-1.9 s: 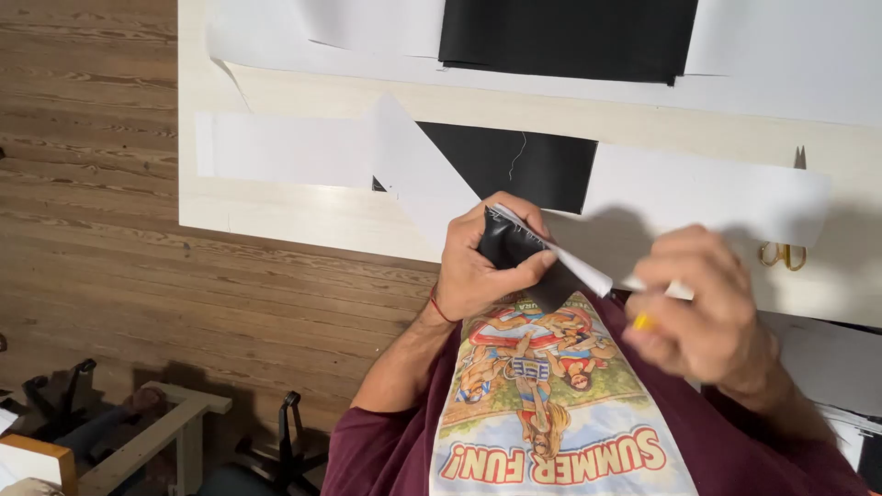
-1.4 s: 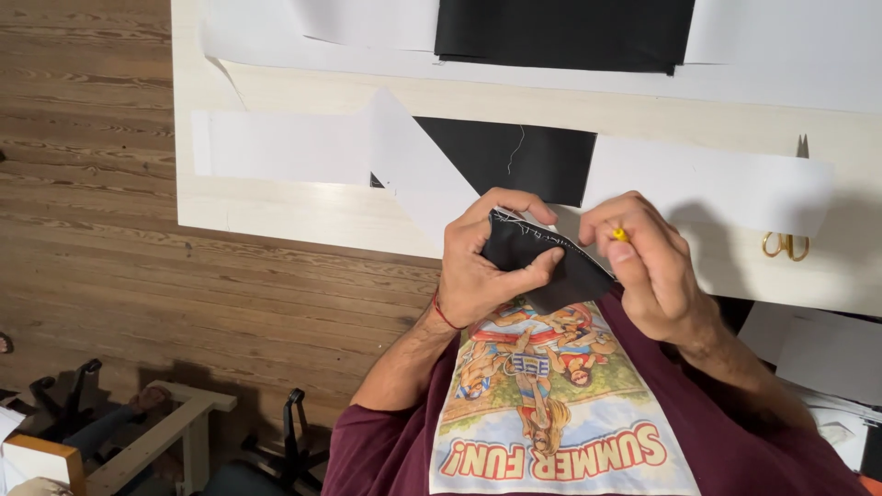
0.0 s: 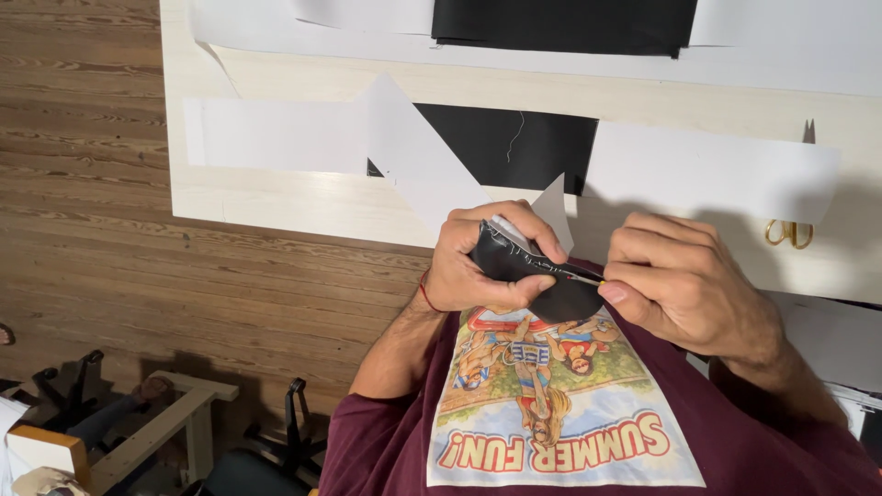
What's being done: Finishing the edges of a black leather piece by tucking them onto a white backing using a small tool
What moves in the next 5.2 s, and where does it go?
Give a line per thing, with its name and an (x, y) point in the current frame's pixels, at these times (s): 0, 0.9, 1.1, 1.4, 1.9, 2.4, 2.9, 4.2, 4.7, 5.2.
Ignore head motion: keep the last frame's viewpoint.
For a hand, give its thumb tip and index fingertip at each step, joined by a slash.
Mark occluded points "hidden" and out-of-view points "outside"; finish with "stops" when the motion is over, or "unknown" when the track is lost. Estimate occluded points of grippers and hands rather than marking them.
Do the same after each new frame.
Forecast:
black leather strip with white fabric ends: (531, 273) (519, 258) (520, 260) (526, 263) (535, 249) (533, 243) (530, 246) (523, 252) (521, 248) (520, 245)
yellow-handled seam ripper: (601, 284) (577, 273) (577, 272) (577, 271) (657, 212) (663, 169) (635, 272) (582, 264) (579, 260) (569, 256)
left hand: (557, 279)/(553, 256) (556, 276)/(547, 254) (556, 280)/(549, 255) (570, 285)/(567, 258) (569, 271)/(554, 244) (578, 257)/(576, 239) (554, 253)/(537, 236) (557, 272)/(552, 246) (552, 271)/(544, 247) (553, 268)/(545, 243)
right hand: (605, 283)/(624, 286) (589, 282)/(567, 279) (579, 286)/(570, 281) (583, 281)/(564, 276) (571, 254)/(636, 245) (568, 228)/(633, 209) (620, 286)/(644, 278) (584, 273)/(610, 272) (591, 258)/(571, 272) (580, 252)/(566, 277)

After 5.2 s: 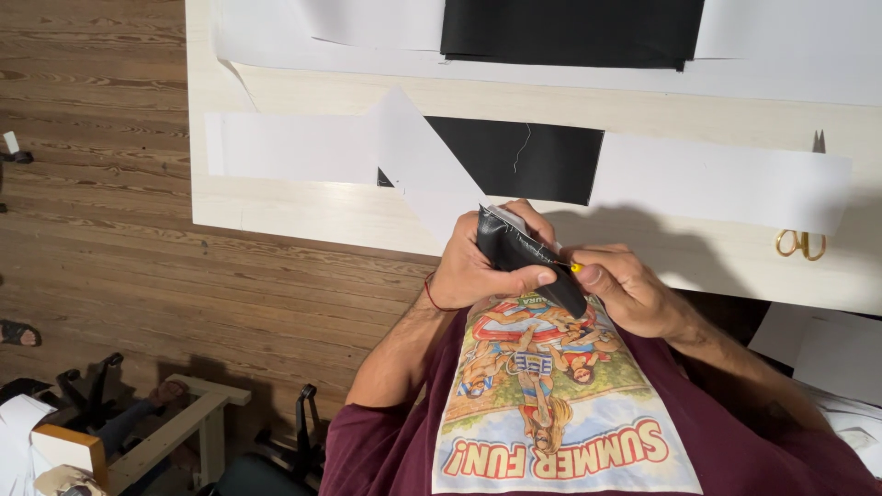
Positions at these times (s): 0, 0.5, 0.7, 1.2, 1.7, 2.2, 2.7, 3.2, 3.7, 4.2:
black leather strip with white fabric ends: (524, 256) (524, 253) (520, 250) (512, 265) (513, 264) (519, 261) (518, 258) (526, 260) (537, 241) (538, 204)
yellow-handled seam ripper: (575, 267) (579, 263) (587, 267) (590, 288) (583, 279) (581, 275) (584, 272) (580, 273) (687, 196) (673, 151)
left hand: (556, 279)/(548, 254) (553, 275)/(545, 251) (548, 271)/(536, 251) (543, 285)/(535, 268) (548, 285)/(547, 266) (555, 287)/(550, 265) (555, 282)/(552, 258) (564, 288)/(558, 263) (540, 247)/(531, 221) (533, 294)/(537, 220)
right hand: (586, 263)/(572, 287) (595, 257)/(589, 291) (603, 259)/(601, 296) (595, 292)/(628, 299) (593, 288)/(611, 292) (595, 270)/(568, 287) (600, 266)/(579, 296) (595, 269)/(563, 283) (665, 213)/(659, 227) (574, 217)/(648, 177)

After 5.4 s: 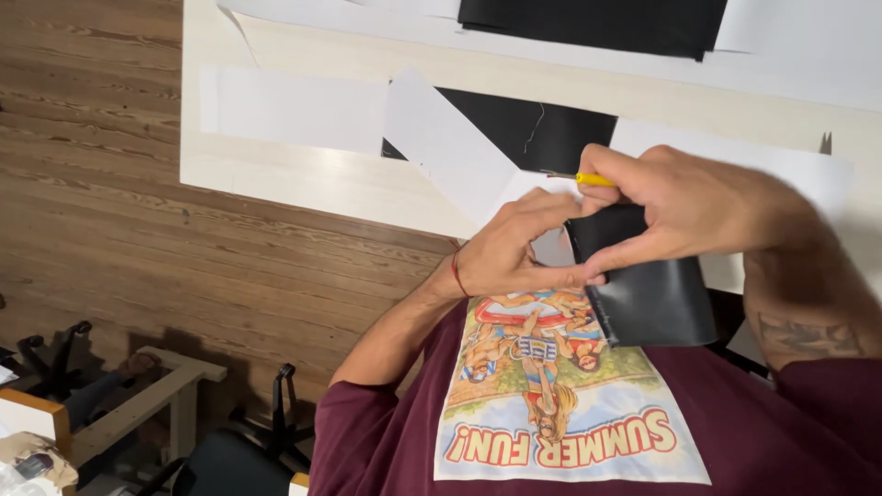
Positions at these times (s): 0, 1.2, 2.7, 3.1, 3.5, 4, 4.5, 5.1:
black leather strip with white fabric ends: (637, 269) (637, 290) (549, 239) (542, 236) (533, 231) (526, 215) (573, 243) (607, 290)
yellow-handled seam ripper: (590, 179) (633, 216) (629, 307) (617, 302) (612, 297) (611, 296) (617, 213) (631, 193)
left hand: (592, 285)/(603, 202) (576, 308)/(551, 301) (574, 291)/(538, 298) (578, 294)/(540, 297) (580, 294)/(561, 282) (567, 281)/(542, 281) (586, 306)/(524, 299) (569, 305)/(535, 311)
right hand: (584, 279)/(623, 199) (609, 302)/(631, 246) (635, 311)/(654, 307) (629, 316)/(636, 311) (624, 312)/(632, 305) (624, 305)/(633, 310) (594, 304)/(596, 173) (586, 273)/(625, 235)

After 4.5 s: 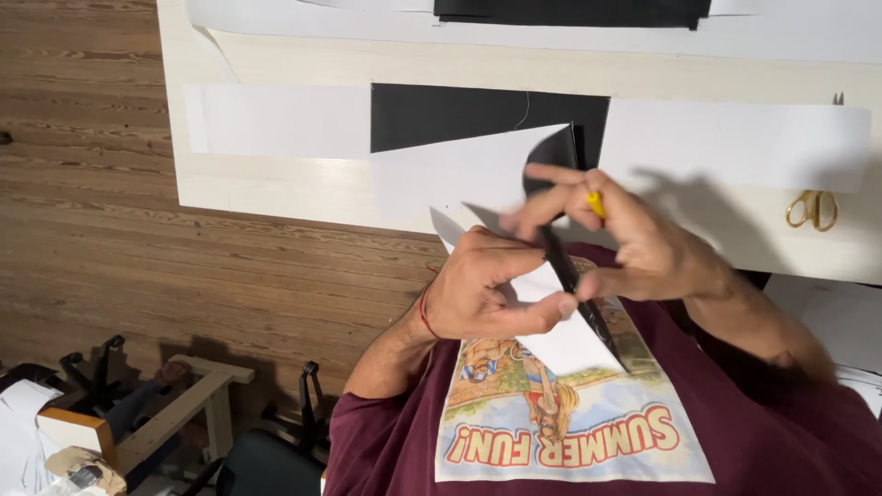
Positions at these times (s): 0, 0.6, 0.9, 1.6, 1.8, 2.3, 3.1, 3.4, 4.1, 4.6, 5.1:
black leather strip with white fabric ends: (554, 237) (594, 282) (581, 264) (560, 241) (560, 241) (560, 233) (559, 222) (553, 217) (558, 209) stops
yellow-handled seam ripper: (595, 204) (612, 178) (628, 190) (611, 310) (603, 305) (595, 297) (592, 283) (580, 277) (575, 265) stops
left hand: (574, 300)/(512, 296) (556, 301)/(524, 308) (543, 296)/(507, 303) (564, 294)/(537, 289) (564, 295)/(537, 287) (563, 288)/(503, 303) (551, 266)/(520, 286) (554, 271)/(530, 282) (551, 257)/(515, 274) (544, 258)/(516, 271) (550, 258)/(524, 275)
right hand: (580, 299)/(568, 165) (571, 265)/(609, 222) (632, 212)/(607, 209) (609, 316)/(653, 314) (602, 315)/(633, 306) (596, 313)/(622, 304) (608, 294)/(596, 305) (589, 298)/(588, 287) (590, 279)/(578, 285) (583, 284)/(587, 289) (580, 286)/(584, 283)

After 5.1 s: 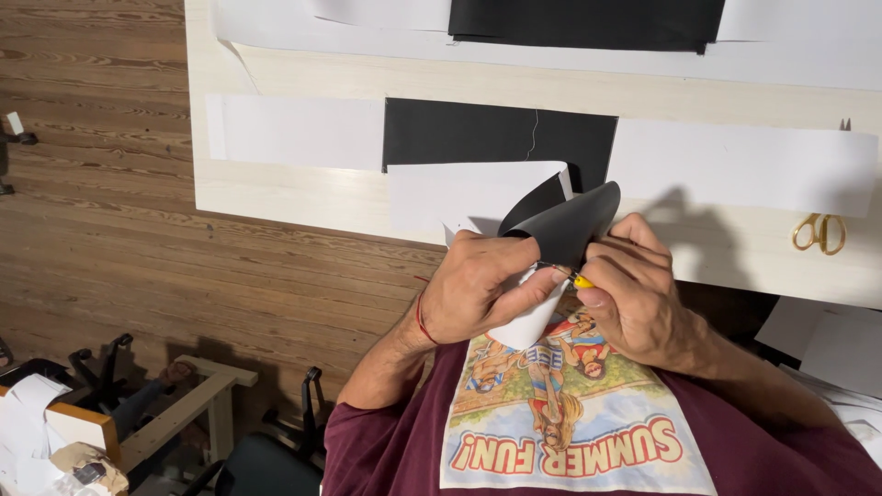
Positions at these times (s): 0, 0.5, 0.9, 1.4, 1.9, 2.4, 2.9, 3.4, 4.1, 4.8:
black leather strip with white fabric ends: (565, 223) (549, 208) (560, 216) (563, 215) (555, 214) (552, 212) (590, 301) (580, 307) (565, 271) (686, 233)
yellow-handled seam ripper: (582, 282) (585, 271) (576, 272) (577, 268) (579, 261) (618, 227) (621, 185) (617, 190) (589, 141) (870, 48)
left hand: (558, 271)/(531, 287) (546, 254)/(520, 277) (551, 264)/(532, 274) (543, 252)/(551, 266) (551, 257)/(553, 269) (535, 253)/(539, 260) (541, 274)/(538, 298) (537, 287)/(528, 306) (498, 233)/(508, 239) (457, 315)/(469, 272)
right hand: (586, 300)/(591, 297) (608, 275)/(595, 312) (594, 274)/(586, 297) (587, 275)/(578, 287) (591, 273)/(583, 282) (619, 239)/(604, 267) (568, 254)/(614, 226) (555, 283)/(606, 233) (549, 251)/(600, 176) (820, 197)/(856, 89)

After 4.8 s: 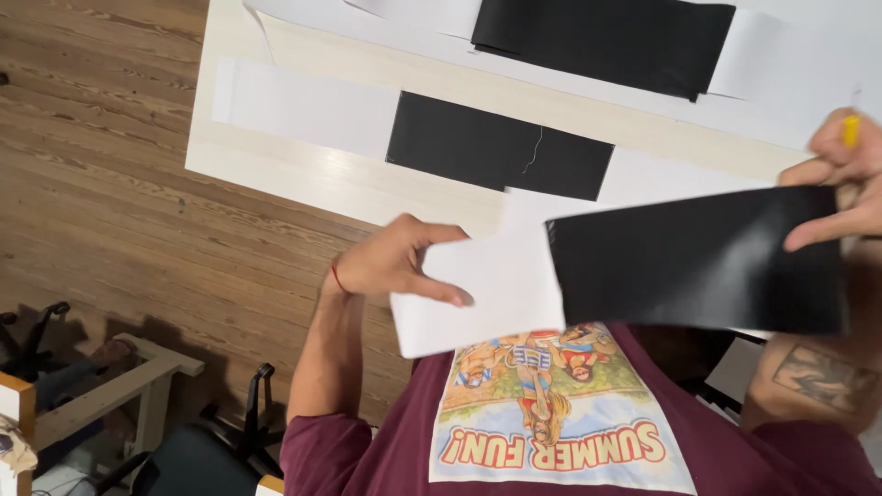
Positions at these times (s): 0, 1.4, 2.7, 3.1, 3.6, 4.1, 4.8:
black leather strip with white fabric ends: (682, 262) (554, 159) (517, 205) (518, 205) (525, 218) (530, 219) (548, 244)
yellow-handled seam ripper: (850, 128) (687, 106) (632, 296) (617, 295) (613, 293) (612, 284) (697, 227)
left hand: (461, 305)/(477, 267) (597, 167)/(603, 169) (569, 252)/(563, 246) (578, 272)/(575, 270) (583, 278)/(576, 267) (599, 274)/(592, 266) (591, 252)/(588, 246)
right hand: (795, 252)/(835, 162) (621, 160)/(652, 132) (630, 305)/(637, 297) (622, 302)/(632, 303) (621, 303)/(614, 305) (623, 299)/(608, 304) (586, 260)/(660, 262)

